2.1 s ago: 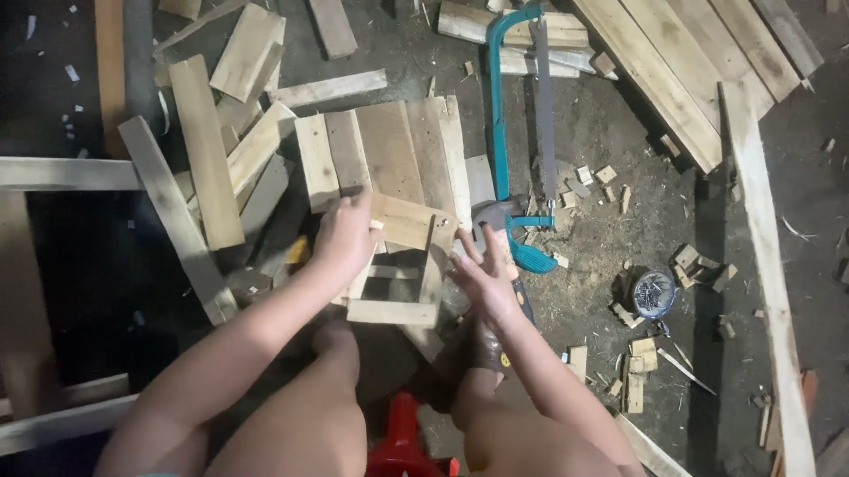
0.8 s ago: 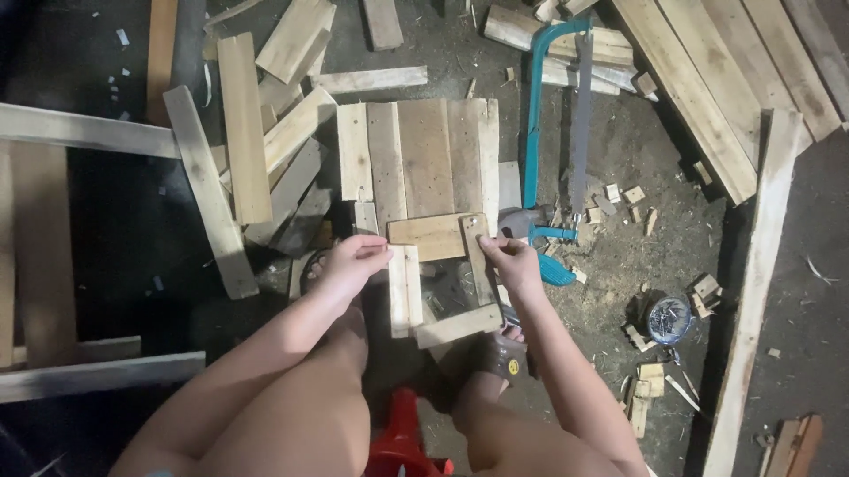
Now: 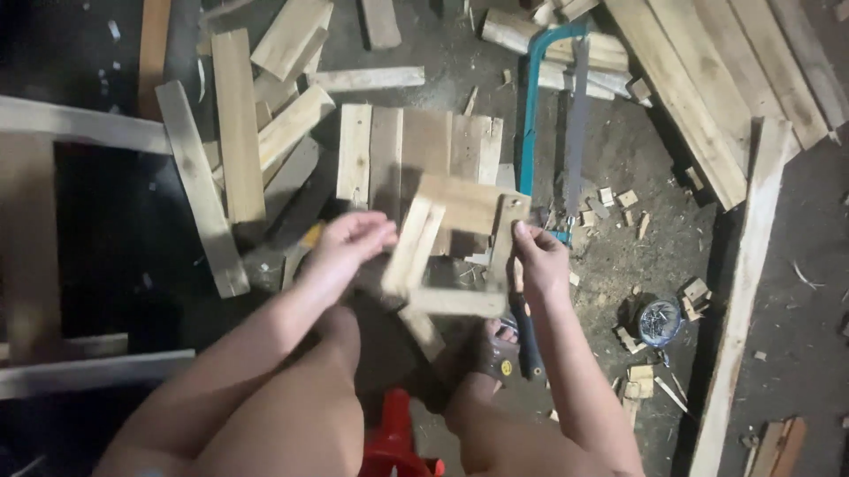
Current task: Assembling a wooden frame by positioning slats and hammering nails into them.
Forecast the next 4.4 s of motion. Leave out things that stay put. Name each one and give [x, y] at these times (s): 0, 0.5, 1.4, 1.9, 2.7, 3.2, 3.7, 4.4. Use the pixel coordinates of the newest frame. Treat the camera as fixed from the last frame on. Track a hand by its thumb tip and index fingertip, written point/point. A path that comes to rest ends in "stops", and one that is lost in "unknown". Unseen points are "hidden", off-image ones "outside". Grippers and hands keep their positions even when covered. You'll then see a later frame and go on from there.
small square wooden slat frame: [458, 246] [441, 220] [434, 224] [440, 221] [446, 210] [455, 198] stops
left hand: [386, 229]/[382, 219] [386, 246]/[350, 194] [372, 188]/[366, 185] [376, 173]/[377, 174] [383, 188]/[387, 185] [393, 195]/[394, 158] [392, 204]/[405, 162] [386, 194]/[388, 158]
right hand: [514, 224]/[514, 235] [488, 241]/[488, 248] [438, 289]/[413, 264] [437, 283]/[417, 263] [441, 267]/[424, 248] [441, 257]/[432, 237] [444, 234]/[458, 192] [444, 231]/[447, 198]

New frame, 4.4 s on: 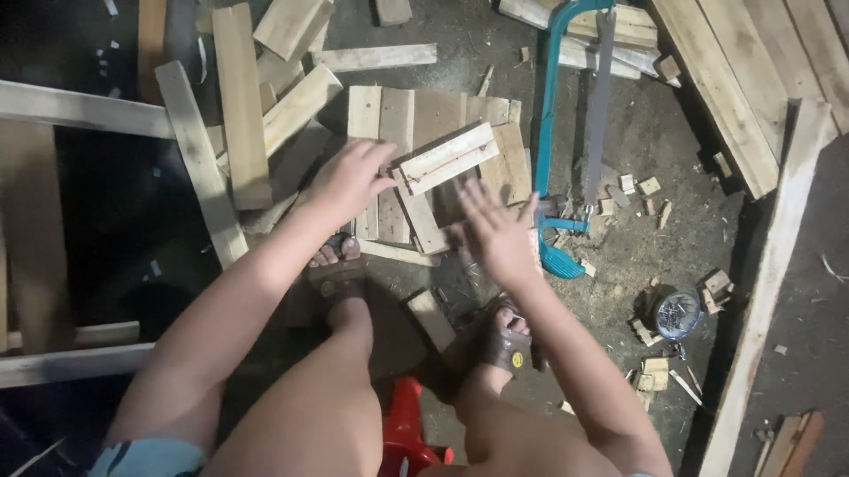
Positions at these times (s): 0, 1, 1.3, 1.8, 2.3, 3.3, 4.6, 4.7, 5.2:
small square wooden slat frame: [463, 187] [465, 191] [463, 190] [459, 188] [474, 185] [463, 182] [443, 116] [444, 119] [453, 132]
claw hammer with orange and black handle: [536, 254] [536, 254] [536, 254] [536, 254] [536, 254] [557, 266] [587, 261] stops
left hand: [392, 184]/[393, 147] [425, 213]/[417, 194] [418, 207]/[410, 183] [407, 210]/[410, 179] [413, 213]/[419, 177] [401, 133]/[391, 135] [416, 172]/[408, 167] [422, 180]/[414, 175] [437, 201]/[417, 182]
right hand: [451, 223]/[455, 189] [464, 171]/[445, 138] [458, 172]/[439, 136] [452, 180]/[436, 135] [556, 238]/[569, 248] [533, 280]/[547, 281] [559, 260]/[562, 269] [557, 261]/[563, 270] [559, 264]/[561, 278]

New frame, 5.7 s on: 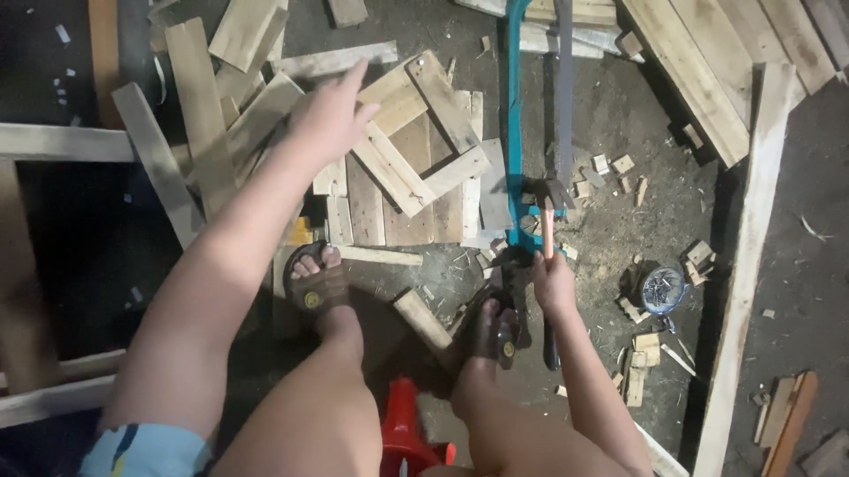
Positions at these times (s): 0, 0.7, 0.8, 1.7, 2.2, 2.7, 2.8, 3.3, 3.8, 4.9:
small square wooden slat frame: [413, 133] [410, 140] [410, 142] [371, 153] [373, 150] [370, 154] stops
claw hammer with orange and black handle: [548, 253] [544, 252] [546, 251] [552, 247] [553, 246] [551, 246] [552, 244] [537, 258] [520, 259] [493, 241]
left hand: [373, 104]/[361, 52] [365, 101]/[364, 90] [366, 109]/[365, 95] [312, 172]/[302, 168] [389, 194]/[376, 141] [405, 206]/[410, 170] [404, 204]/[409, 169] [406, 200]/[408, 170] [405, 203]/[405, 174] [400, 200]/[391, 179]
right hand: [539, 257]/[542, 267] [535, 257]/[538, 258] [538, 256]/[540, 258] [538, 248]/[545, 263] [540, 247]/[545, 261] [541, 246]/[546, 261] [541, 245]/[545, 260] [522, 259]/[529, 268] [504, 258]/[506, 243] [484, 253]/[495, 252]

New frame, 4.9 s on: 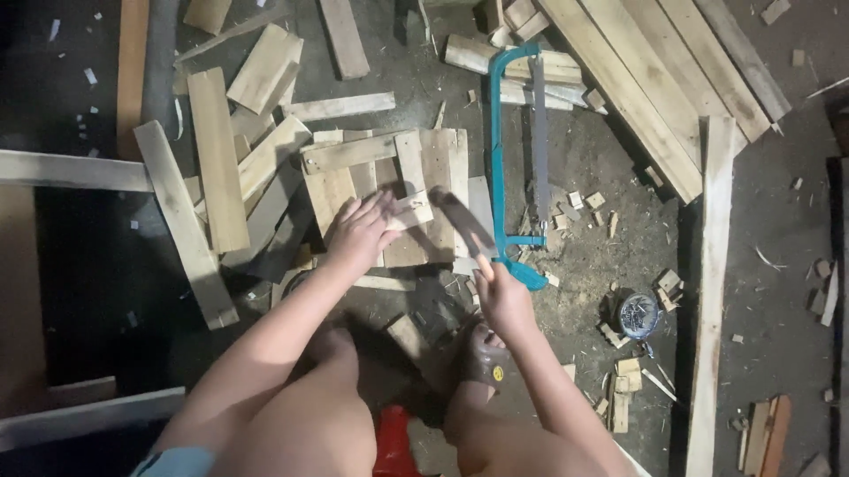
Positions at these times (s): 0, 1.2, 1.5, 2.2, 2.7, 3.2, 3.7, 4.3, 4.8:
claw hammer with orange and black handle: [486, 268] [480, 264] [532, 269] [478, 254] [481, 255] [483, 260] [495, 274] [482, 263] [504, 259]
left hand: [399, 231]/[392, 211] [395, 228]/[394, 202] [398, 227]/[396, 201] [403, 227]/[388, 193] stops
right hand: [477, 279]/[487, 278] [472, 272]/[485, 276] [519, 274]/[516, 267] [467, 261]/[478, 272] [470, 265]/[477, 277] [470, 271]/[477, 280] [480, 278]/[483, 278] [470, 269]/[478, 270] [496, 257]/[493, 266]

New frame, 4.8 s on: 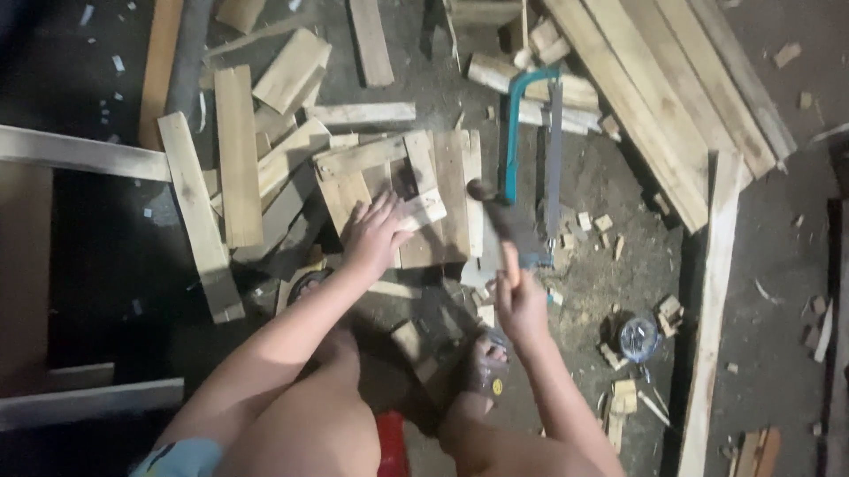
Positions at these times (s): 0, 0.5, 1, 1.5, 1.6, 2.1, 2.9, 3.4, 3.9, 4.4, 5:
claw hammer with orange and black handle: [513, 272] [505, 276] [517, 282] [505, 285] [481, 271] [488, 265] [535, 276] [487, 269] [482, 266] [478, 264] [487, 260]
left hand: [413, 232]/[401, 201] [409, 228]/[390, 185] [410, 230]/[390, 185] [410, 233]/[387, 187] [410, 233]/[390, 187] [411, 232]/[390, 187] [411, 229]/[390, 185] [428, 187]/[435, 171] [427, 190]/[432, 184] [428, 192]/[426, 187] [391, 236]/[389, 219]
right hand: [505, 269]/[502, 278] [492, 275]/[493, 278] [499, 278]/[504, 275] [491, 290]/[489, 289] [471, 278]/[482, 280] [483, 272]/[489, 271] [519, 278]/[521, 267] [473, 278]/[476, 289] [469, 275]/[474, 289] [466, 271]/[473, 285] [474, 269]/[482, 283]

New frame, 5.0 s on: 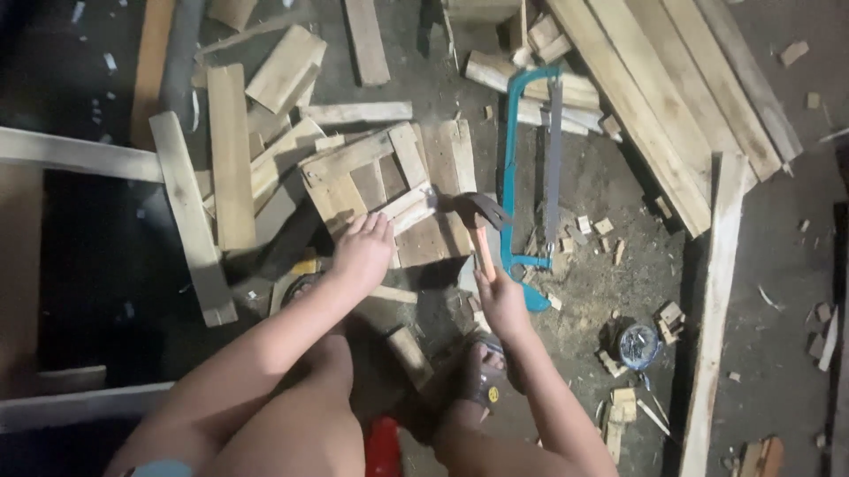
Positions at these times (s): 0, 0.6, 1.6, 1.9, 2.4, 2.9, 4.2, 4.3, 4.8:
claw hammer with orange and black handle: [488, 265] [504, 251] [506, 261] [478, 265] [473, 266] [473, 264] [490, 255] [515, 254] [512, 262]
left hand: [391, 240]/[389, 224] [389, 245]/[387, 231] [389, 245]/[386, 234] [406, 199]/[414, 180] [410, 208]/[425, 191] [405, 207]/[417, 192] [393, 238]/[402, 231] [394, 238]/[404, 230] [388, 238]/[395, 230]
right hand: [475, 274]/[483, 288] [489, 264]/[500, 277] [484, 268]/[489, 280] [469, 272]/[477, 273] [461, 270]/[469, 284] [462, 268]/[469, 281] [483, 264]/[484, 228] [499, 259]/[503, 270] [492, 266]/[494, 268]

